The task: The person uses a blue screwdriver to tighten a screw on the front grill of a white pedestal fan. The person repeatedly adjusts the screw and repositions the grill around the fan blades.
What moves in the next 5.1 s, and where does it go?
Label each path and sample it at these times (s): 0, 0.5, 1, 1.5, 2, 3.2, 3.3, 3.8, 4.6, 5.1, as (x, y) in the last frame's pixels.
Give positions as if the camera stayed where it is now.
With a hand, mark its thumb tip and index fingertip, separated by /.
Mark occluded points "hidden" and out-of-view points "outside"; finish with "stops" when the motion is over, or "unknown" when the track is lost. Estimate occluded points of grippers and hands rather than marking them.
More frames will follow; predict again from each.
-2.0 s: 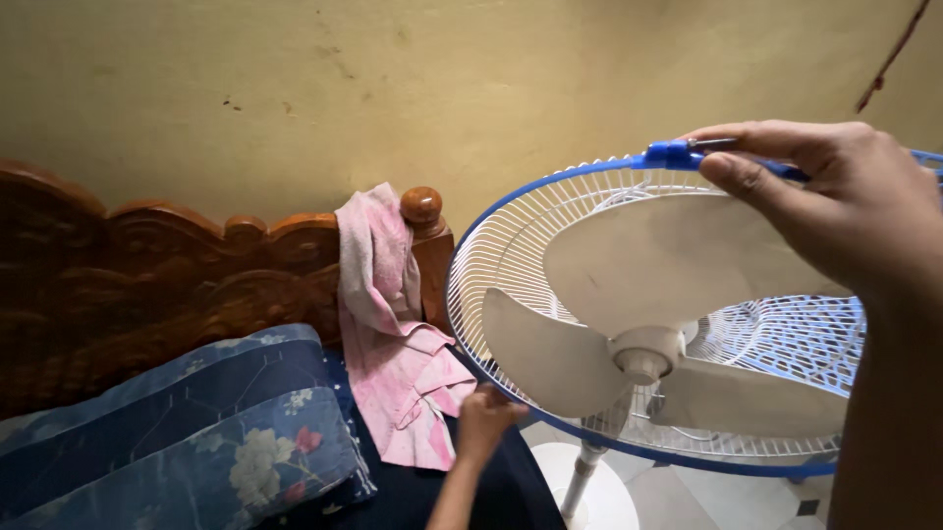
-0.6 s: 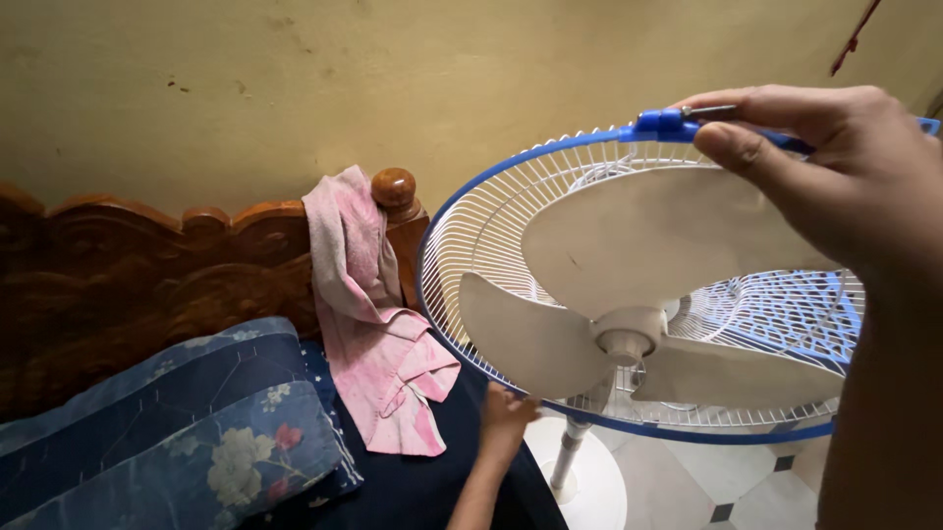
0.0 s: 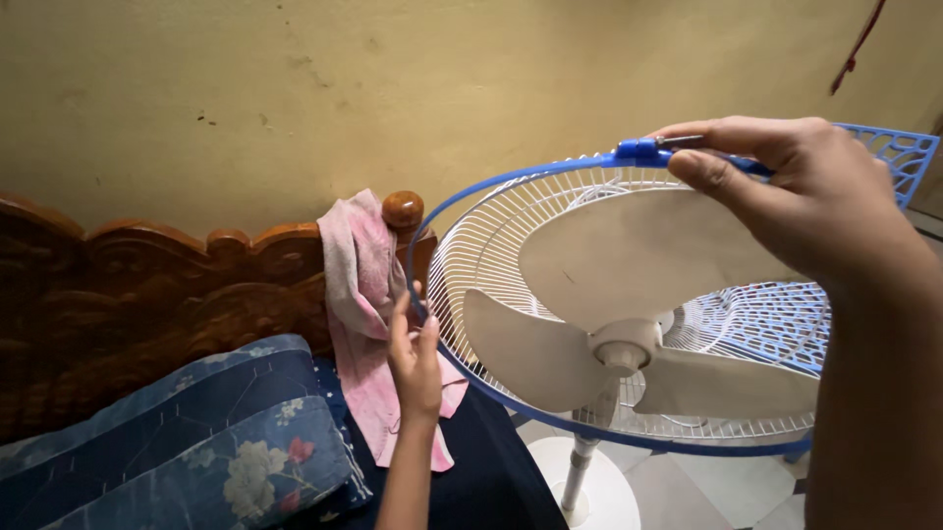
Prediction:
blue plastic fan grill rim ring: (663, 302) (696, 306) (701, 312) (681, 309) (663, 302) (650, 297) (650, 297) (649, 296) (662, 293) (677, 294)
left hand: (431, 317)/(416, 287) (446, 246)/(445, 214) (637, 162)/(648, 116) (614, 156)/(617, 124) (617, 153)/(624, 120) (610, 156)/(614, 123) (607, 156)/(611, 124) (608, 157)/(612, 126) (603, 155)/(611, 123) (539, 177)/(552, 139)
right hand: (673, 166)/(669, 145) (664, 169)/(665, 147) (687, 166)/(690, 145) (893, 243)/(896, 210) (917, 364)/(918, 343) (794, 451)/(799, 448) (792, 452)/(798, 448) (728, 454)/(735, 445) (631, 443)/(628, 442) (610, 435)/(603, 438)

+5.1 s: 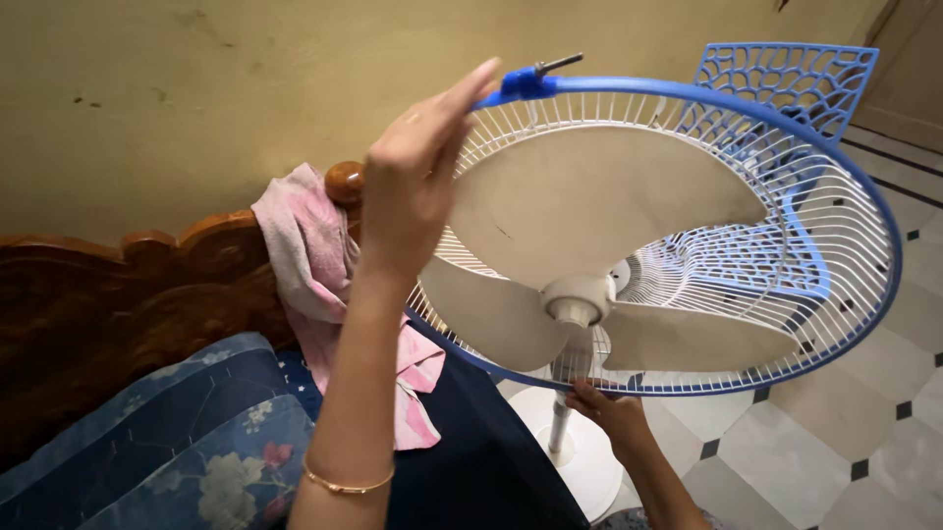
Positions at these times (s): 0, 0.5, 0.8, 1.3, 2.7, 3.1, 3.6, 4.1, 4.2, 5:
blue plastic fan grill rim ring: (637, 237) (645, 233) (646, 231) (631, 461) (648, 270) (641, 262) (637, 259) (630, 265) (621, 261) (643, 277)
left hand: (468, 121)/(476, 71) (445, 336)/(442, 339) (489, 356)/(494, 362) (474, 349)/(486, 360) (383, 230)/(404, 224) (394, 176)/(427, 175) (527, 76)/(545, 73) (561, 91)/(556, 79) (571, 91)/(547, 84) (538, 106)/(518, 95)
right hand: (583, 384)/(577, 388) (576, 382)/(573, 386) (573, 380)/(569, 385) (568, 382)/(564, 387) (576, 386)/(571, 389) (572, 386)/(572, 388) (566, 386)/(568, 389) (569, 381)/(567, 383) (573, 381)/(567, 387) (878, 303)/(849, 289)

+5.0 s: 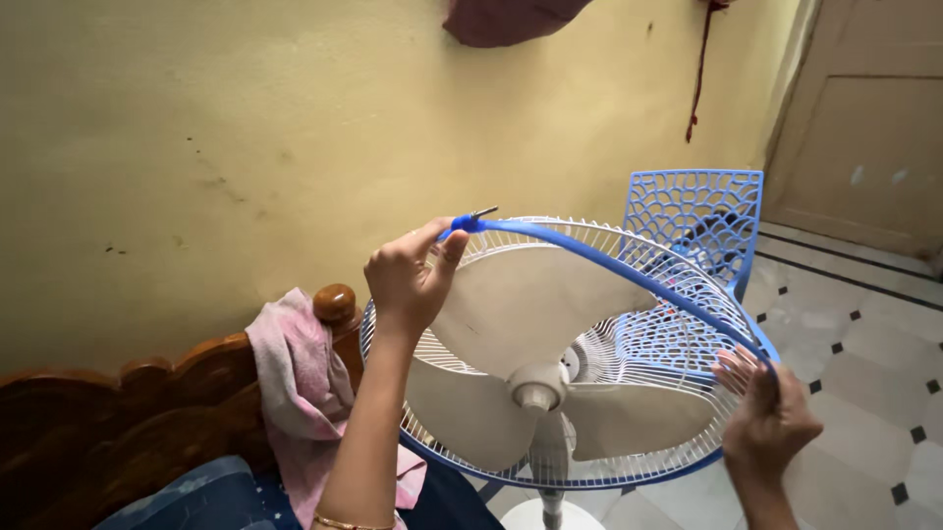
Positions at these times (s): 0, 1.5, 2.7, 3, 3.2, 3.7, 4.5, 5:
blue plastic fan grill rim ring: (572, 353) (549, 357) (567, 345) (568, 351) (567, 352) (559, 356) (576, 340) (575, 348)
left hand: (466, 230)/(455, 221) (471, 242)/(455, 232) (373, 316)/(369, 302) (383, 318)/(370, 303) (383, 321)/(375, 307) (378, 312)/(372, 297) (373, 336)/(366, 321) (401, 411)/(395, 404)
right hand: (762, 358)/(743, 348) (548, 218)/(540, 205) (454, 250)/(449, 239) (457, 253)/(450, 241) (461, 256)/(448, 237) (461, 254)/(444, 237) (454, 254)/(465, 249) (462, 254)/(475, 242)

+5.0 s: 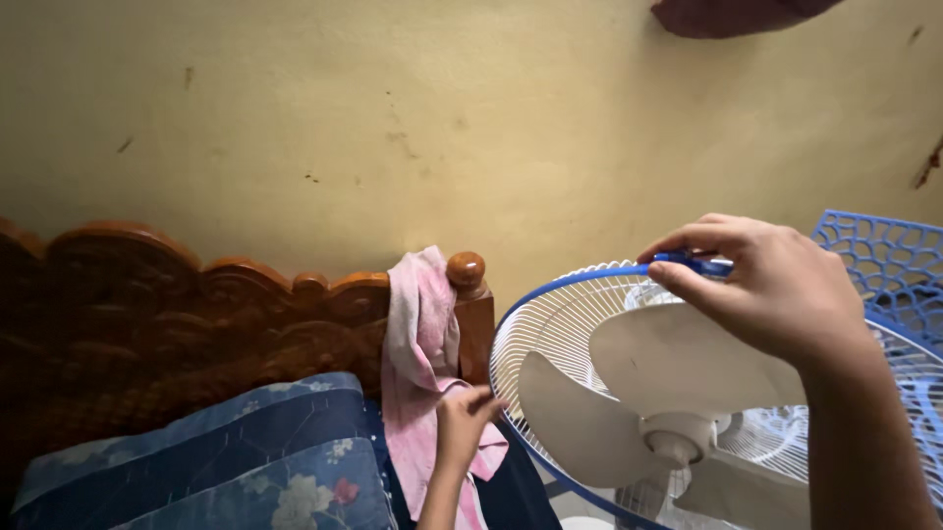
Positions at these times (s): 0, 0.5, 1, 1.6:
left hand: (504, 401)/(499, 393) (542, 466)/(538, 464) (565, 475)/(562, 475) (553, 515)/(539, 485)

